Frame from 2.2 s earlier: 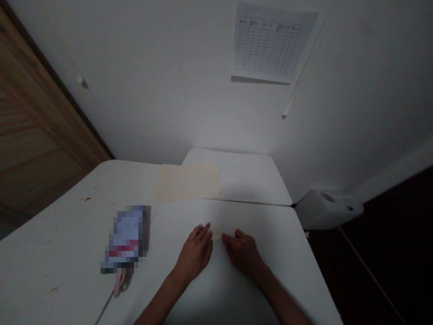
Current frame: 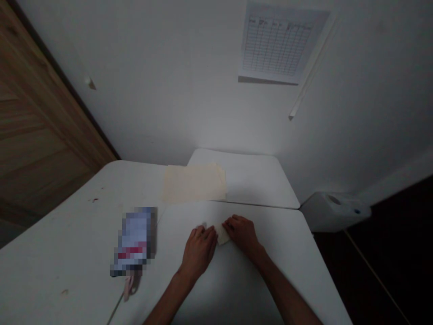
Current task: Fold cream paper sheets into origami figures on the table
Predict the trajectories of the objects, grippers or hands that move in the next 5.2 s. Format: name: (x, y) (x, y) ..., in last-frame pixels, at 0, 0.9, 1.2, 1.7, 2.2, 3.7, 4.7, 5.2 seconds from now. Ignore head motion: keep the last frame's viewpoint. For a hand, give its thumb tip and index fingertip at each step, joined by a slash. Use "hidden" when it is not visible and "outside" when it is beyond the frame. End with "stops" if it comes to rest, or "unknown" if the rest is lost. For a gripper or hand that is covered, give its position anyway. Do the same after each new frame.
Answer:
small folded cream paper: (221, 235) (220, 235) (220, 235) (223, 232) (225, 233) (225, 233) (231, 234) (232, 232)
left hand: (215, 238)/(218, 235) (219, 261)/(223, 248) (217, 253)/(223, 246) (218, 241)/(228, 233) (220, 240)/(228, 235) (219, 239)/(222, 224) (229, 233)/(230, 234) (232, 234)/(234, 234)
right hand: (225, 223)/(226, 226) (225, 223)/(225, 226) (225, 223)/(225, 226) (228, 228)/(226, 226) (236, 244)/(232, 238) (236, 239)/(235, 242) (235, 233)/(232, 232) (234, 234)/(230, 233)

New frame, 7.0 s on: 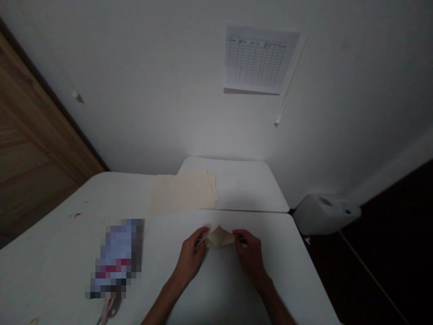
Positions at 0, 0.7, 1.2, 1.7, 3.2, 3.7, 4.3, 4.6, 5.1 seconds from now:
small folded cream paper: (220, 237) (220, 239) (221, 240) (224, 239) (221, 241) (222, 245) (221, 245) stops
left hand: (206, 242)/(210, 230) (207, 242)/(215, 230) (210, 237)/(218, 234) (217, 244)/(222, 235) (218, 248)/(223, 239) (217, 243)/(219, 243) (219, 243)/(220, 245) (219, 243)/(221, 248) (223, 245)/(224, 249)
right hand: (238, 238)/(233, 234) (231, 236)/(227, 230) (231, 235)/(226, 233) (233, 239)/(228, 239) (228, 243)/(225, 236) (228, 244)/(227, 241) (224, 244)/(223, 243) stops

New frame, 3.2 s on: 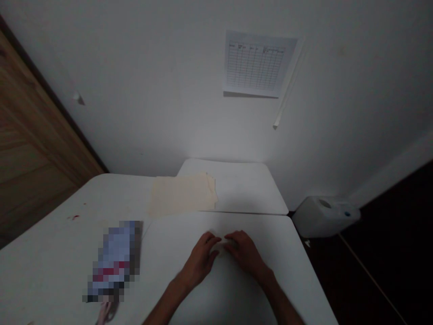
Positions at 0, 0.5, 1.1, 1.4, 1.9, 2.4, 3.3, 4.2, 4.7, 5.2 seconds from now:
small folded cream paper: (221, 244) (221, 247) (220, 248) (220, 249) (220, 251) (219, 255) (220, 258) (223, 250) stops
left hand: (217, 251)/(222, 241) (216, 245)/(218, 246) (218, 246)/(219, 248) (218, 246)/(220, 250) (222, 248)/(223, 252) (219, 248)/(220, 254) (218, 249)/(217, 255) (215, 245)/(216, 250) (217, 243)/(218, 247) (215, 240)/(215, 247)
right hand: (227, 246)/(224, 238) (227, 247)/(226, 243) (223, 247)/(222, 246) (223, 246)/(222, 247) (222, 247)/(221, 249) (225, 248)/(224, 251) (229, 247)/(229, 252) (234, 240)/(233, 244) (229, 242)/(229, 244) (231, 239)/(230, 240)

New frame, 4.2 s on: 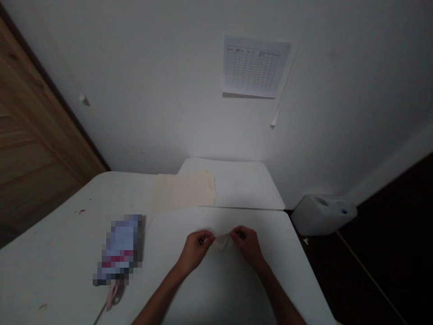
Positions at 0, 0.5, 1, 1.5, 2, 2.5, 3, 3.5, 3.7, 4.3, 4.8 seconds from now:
small folded cream paper: (222, 242) (221, 242) (221, 240) (216, 239) (214, 240) (211, 242) (217, 240) (221, 239) (224, 239) (230, 238) (232, 239)
left hand: (214, 236)/(215, 242) (216, 235)/(217, 239) (214, 233)/(214, 239) (211, 236)/(213, 239) (208, 244)/(212, 238) (199, 258)/(204, 248) (210, 251)/(218, 241) (212, 251)/(217, 244) (213, 248)/(219, 243) (226, 247)/(233, 244) (225, 248)/(232, 243)
right hand: (232, 232)/(231, 236) (228, 234)/(228, 236) (229, 232)/(229, 233) (225, 238)/(216, 234) (225, 241)/(213, 234) (226, 241)/(213, 234) (224, 240)/(214, 233) (239, 240)/(227, 232) (243, 240)/(231, 232) (243, 241)/(233, 233) (251, 251)/(240, 240)

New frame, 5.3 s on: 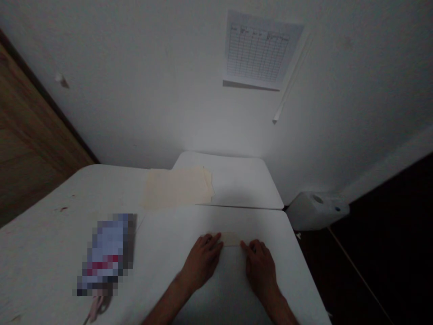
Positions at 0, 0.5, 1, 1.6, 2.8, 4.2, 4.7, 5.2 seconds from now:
small folded cream paper: (229, 239) (222, 240) (221, 240) (214, 240) (226, 239) (224, 237) (218, 250) (218, 254)
left hand: (216, 254)/(225, 245) (215, 256)/(224, 244) (214, 266)/(218, 242) (209, 268)/(211, 245) (222, 265)/(222, 239) (214, 237)/(215, 242) (215, 236)/(217, 230) (222, 231)/(218, 242)
right hand: (252, 256)/(241, 243) (232, 256)/(221, 238) (230, 258)/(230, 237) (225, 256)/(220, 237) (235, 259)/(234, 238) (233, 232)/(241, 219) (228, 230)/(224, 230) (226, 230)/(221, 233)

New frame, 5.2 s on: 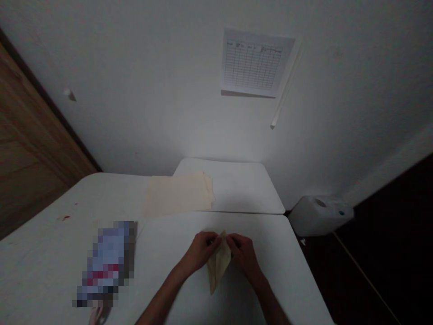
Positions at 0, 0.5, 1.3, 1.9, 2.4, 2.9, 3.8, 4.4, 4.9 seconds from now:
small folded cream paper: (219, 262) (218, 267) (226, 241) (217, 239) (215, 240) (215, 242) (215, 244) stops
left hand: (222, 238)/(219, 250) (223, 241)/(216, 253) (215, 247)/(214, 258) (200, 237)/(201, 237) (200, 237)/(203, 239) unknown
right hand: (227, 237)/(221, 240) (222, 238)/(220, 241) (241, 225)/(241, 232) (237, 237)/(236, 247) (234, 239)/(235, 250) (233, 240)/(235, 251) (231, 242)/(234, 252) (230, 242)/(233, 254) (225, 242)/(232, 255)

